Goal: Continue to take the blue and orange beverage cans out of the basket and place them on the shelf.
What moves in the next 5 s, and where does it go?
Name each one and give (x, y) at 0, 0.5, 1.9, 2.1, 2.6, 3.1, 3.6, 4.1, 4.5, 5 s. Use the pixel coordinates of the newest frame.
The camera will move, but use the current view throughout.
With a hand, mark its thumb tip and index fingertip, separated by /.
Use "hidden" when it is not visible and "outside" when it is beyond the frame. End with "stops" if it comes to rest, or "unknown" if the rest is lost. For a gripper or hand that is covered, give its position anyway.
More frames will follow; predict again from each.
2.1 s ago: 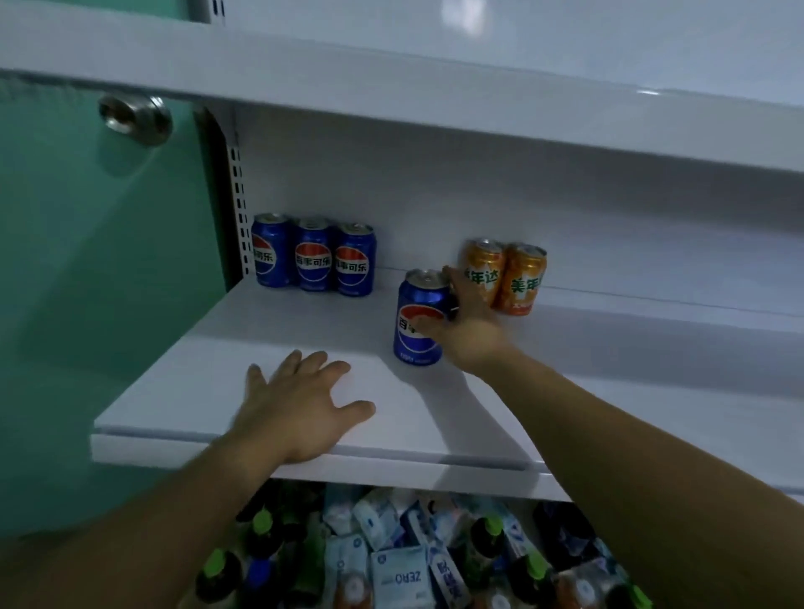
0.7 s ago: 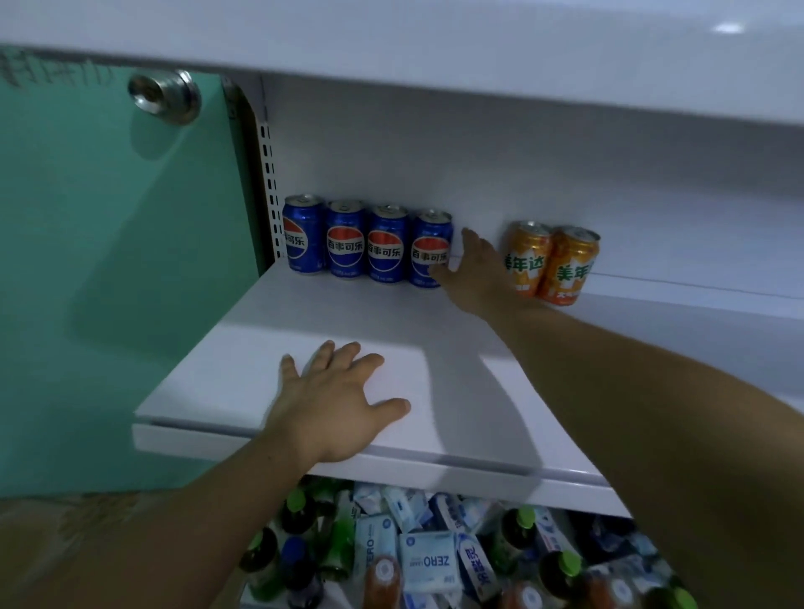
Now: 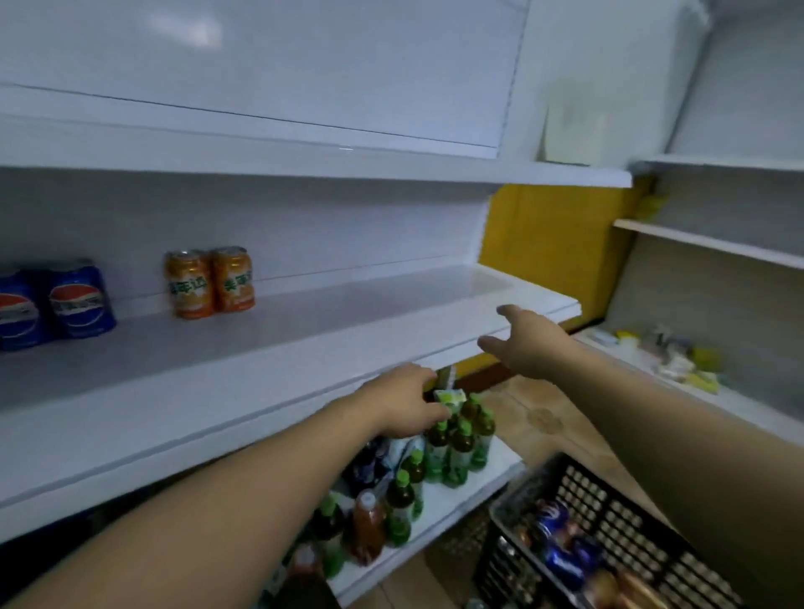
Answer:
orange Mirinda can: hidden outside outside outside (666, 595) (648, 461) (435, 329) (309, 331) (318, 298) (316, 283)
left hand: (455, 406)/(439, 375) (669, 606)/(646, 571) outside outside outside/(642, 603) (640, 493)/(624, 454) (428, 366)/(402, 329) (277, 378)/(241, 351) stops
right hand: (477, 332)/(499, 300) (749, 550)/(783, 538) outside outside (670, 605)/outside (653, 449)/(678, 448) (435, 315)/(452, 292) (293, 319)/(308, 286) (309, 288)/(318, 268) (316, 273)/(324, 260)

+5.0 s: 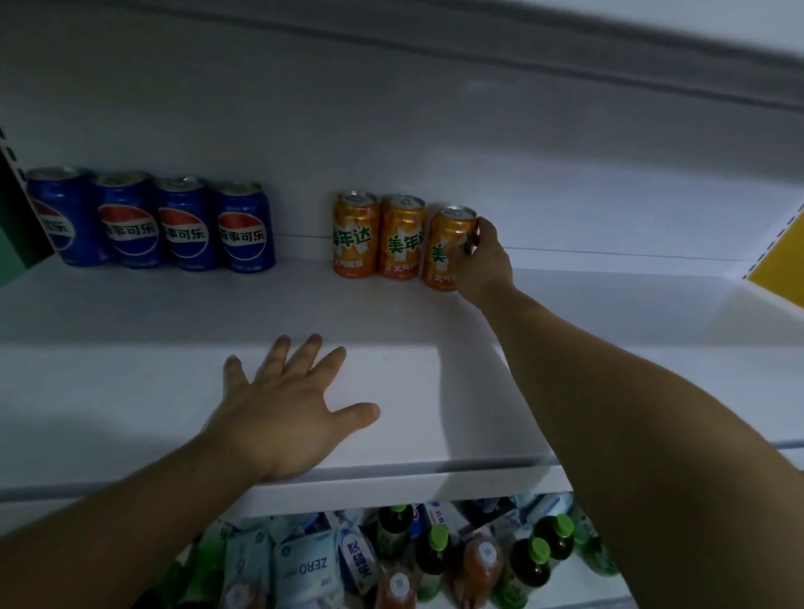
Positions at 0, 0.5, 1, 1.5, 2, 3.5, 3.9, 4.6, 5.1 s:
blue Pepsi can: outside outside outside outside outside outside outside (148, 360) (38, 292)
left hand: (375, 399)/(342, 336) (375, 398)/(343, 339) (458, 403)/(411, 341) outside outside outside outside (87, 402)/(95, 350) (47, 404)/(52, 346)
right hand: (456, 242)/(471, 225) (444, 246)/(476, 219) (619, 350)/(649, 313) outside outside outside outside (147, 329)/(214, 257) (28, 276)/(80, 217)

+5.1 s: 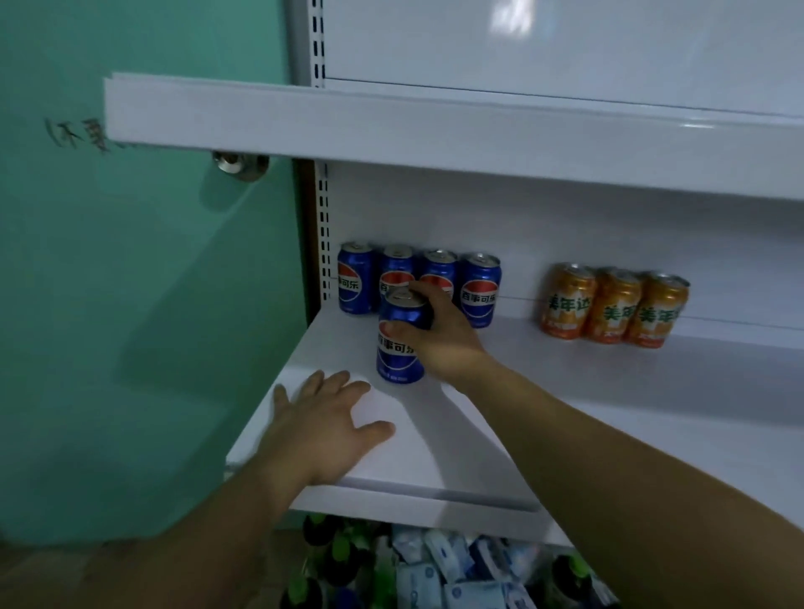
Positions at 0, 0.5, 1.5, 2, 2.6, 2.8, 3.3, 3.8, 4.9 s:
blue Pepsi can: (403, 335) (356, 301) (318, 286) stops
left hand: (391, 417)/(368, 372) (389, 412)/(367, 366) (376, 406)/(346, 363) outside outside outside outside outside outside
right hand: (386, 322)/(406, 280) (339, 288)/(361, 253) (504, 309)/(523, 284) outside unknown

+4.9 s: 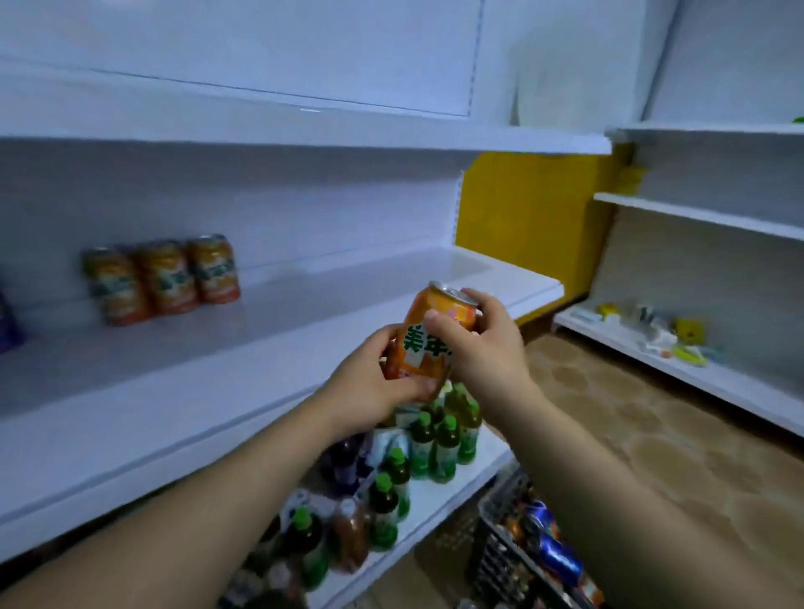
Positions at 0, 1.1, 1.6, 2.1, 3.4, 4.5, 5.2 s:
orange Mirinda can: (430, 337) (110, 322) (97, 309) (97, 311) hidden hidden hidden
orange Mirinda can: outside outside outside outside outside outside (618, 470)
left hand: (439, 383)/(421, 332) (71, 448)/(32, 411) (71, 453)/(32, 415) (64, 452)/(24, 417) outside/(621, 576) outside (619, 510)/(601, 468)
right hand: (423, 310)/(457, 285) (42, 322)/(78, 274) (28, 324)/(63, 271) (15, 322)/(63, 275) (711, 571)/(738, 571) outside (629, 455)/(645, 456)

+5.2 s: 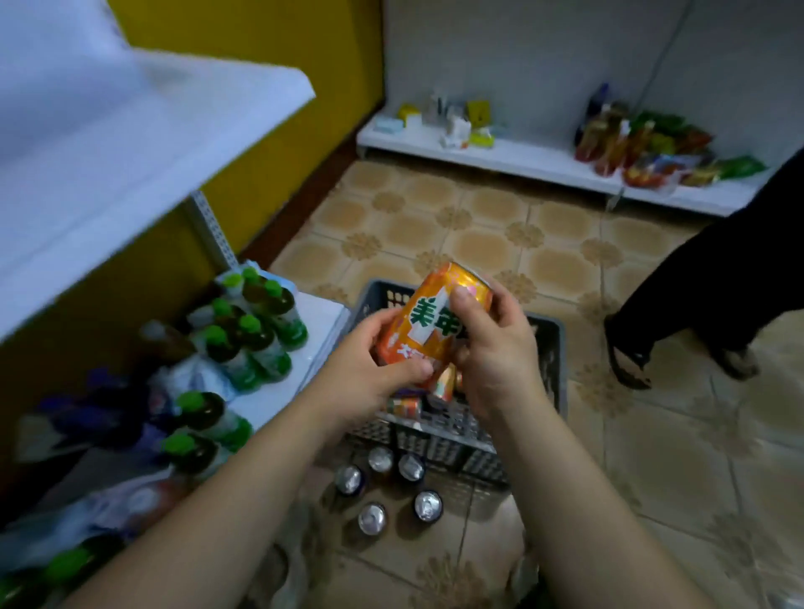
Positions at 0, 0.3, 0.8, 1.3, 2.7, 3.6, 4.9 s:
orange Mirinda can: (431, 320) (104, 314) hidden hidden outside stops
blue Pepsi can: (387, 366) (387, 366) (387, 366) (387, 366) (387, 366) (387, 366) (279, 271)
left hand: (438, 374)/(414, 319) (94, 471)/(70, 325) unknown
right hand: (440, 293)/(463, 278) outside/(78, 152) unknown

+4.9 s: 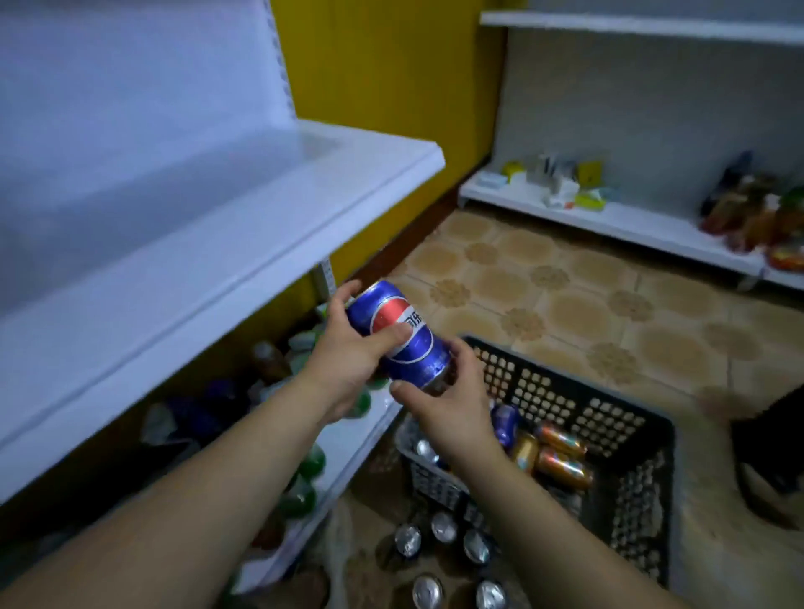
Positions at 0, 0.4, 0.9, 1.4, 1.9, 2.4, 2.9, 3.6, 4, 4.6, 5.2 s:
blue Pepsi can: (400, 335) outside hidden hidden hidden hidden hidden hidden hidden hidden hidden
orange Mirinda can: (458, 447) (458, 447) (458, 447) (458, 447) (458, 447) (458, 447) (458, 447) (458, 447) (458, 447) (458, 447) (461, 393)
right hand: (387, 390)/(428, 341) outside unknown

